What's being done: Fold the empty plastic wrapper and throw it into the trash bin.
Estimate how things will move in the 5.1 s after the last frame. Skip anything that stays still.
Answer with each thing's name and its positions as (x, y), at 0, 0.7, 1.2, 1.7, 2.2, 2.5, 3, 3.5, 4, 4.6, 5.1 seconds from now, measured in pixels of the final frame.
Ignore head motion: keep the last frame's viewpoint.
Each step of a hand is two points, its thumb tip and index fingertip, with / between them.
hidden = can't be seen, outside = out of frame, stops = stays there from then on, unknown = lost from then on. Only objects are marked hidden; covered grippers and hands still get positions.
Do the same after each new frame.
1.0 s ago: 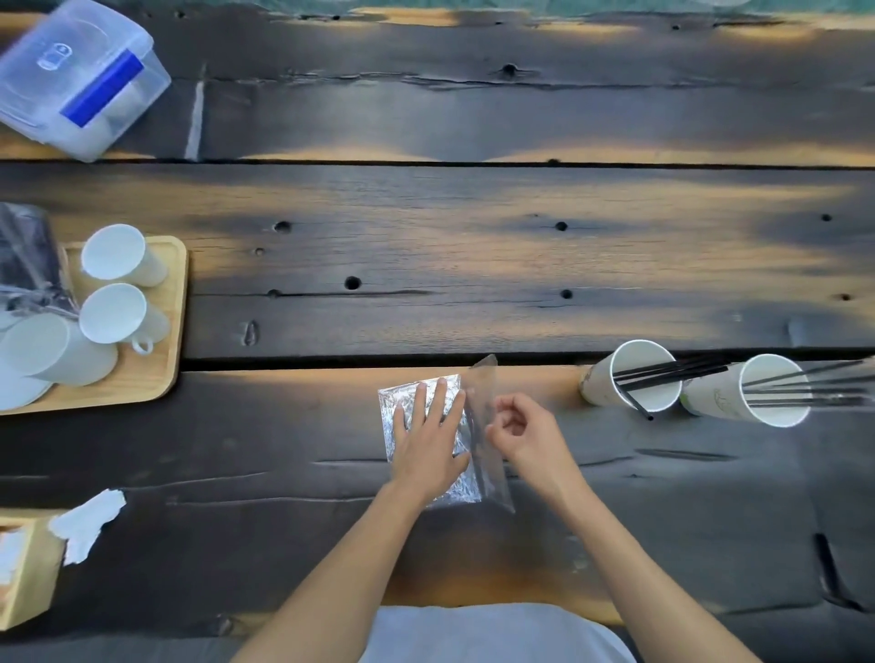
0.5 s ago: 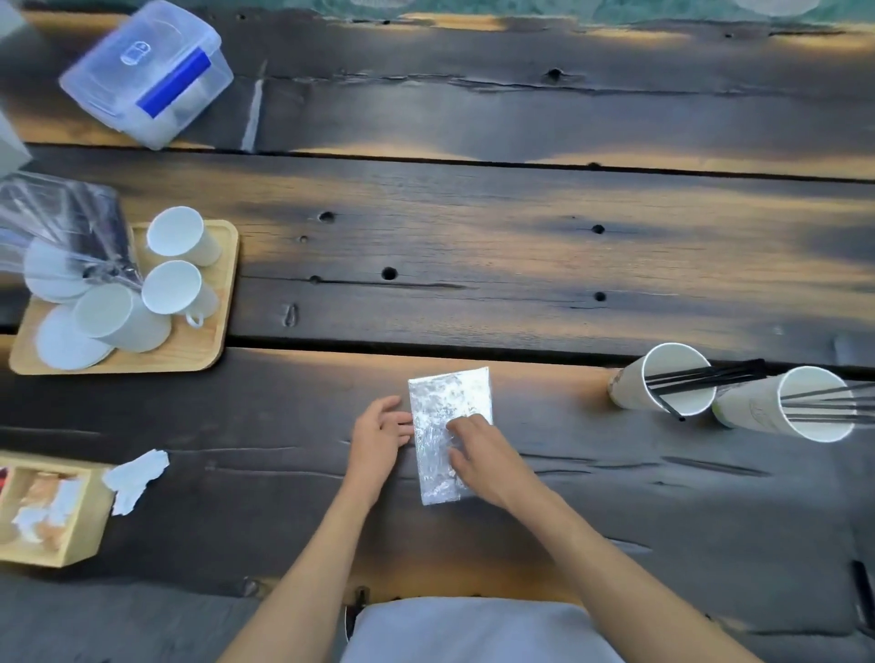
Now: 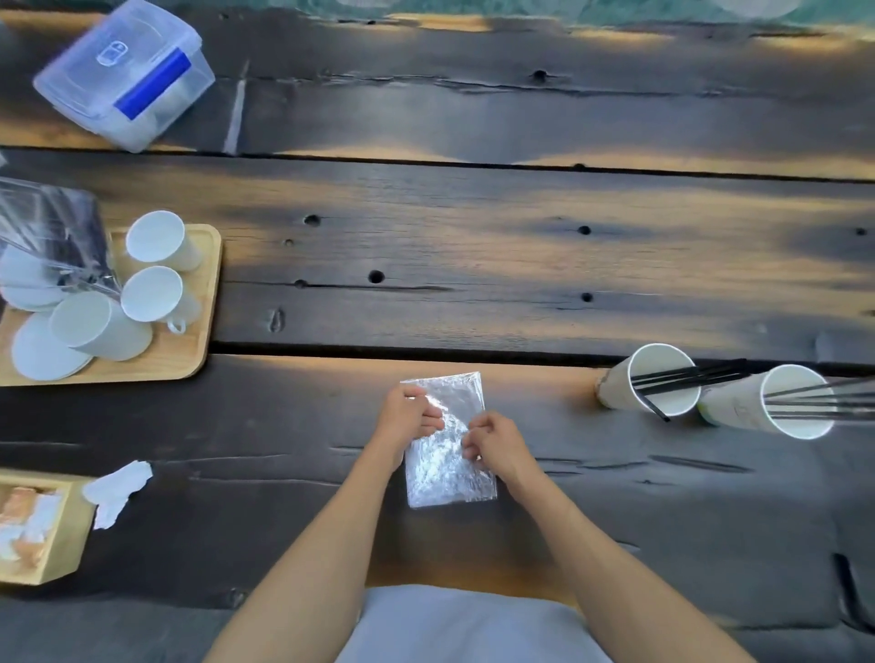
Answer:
clear plastic wrapper: (448, 439) (449, 446) (446, 452) (476, 475) (466, 475) (468, 466) (465, 477) (426, 645) outside (377, 638) (369, 640)
left hand: (418, 407)/(424, 396) (451, 369)/(465, 373) (453, 377)/(470, 371) (429, 406)/(434, 408) (415, 426)/(419, 421) (401, 423)/(392, 413) (408, 492)/(414, 505) outside outside outside outside
right hand: (479, 440)/(470, 433) (501, 455)/(488, 460) (494, 461)/(504, 459) (521, 435)/(524, 417) (521, 439)/(522, 443) (512, 421)/(526, 422) (508, 462)/(504, 459) (475, 609)/(480, 614) outside (392, 606)/(389, 607) (365, 662)/(360, 658)

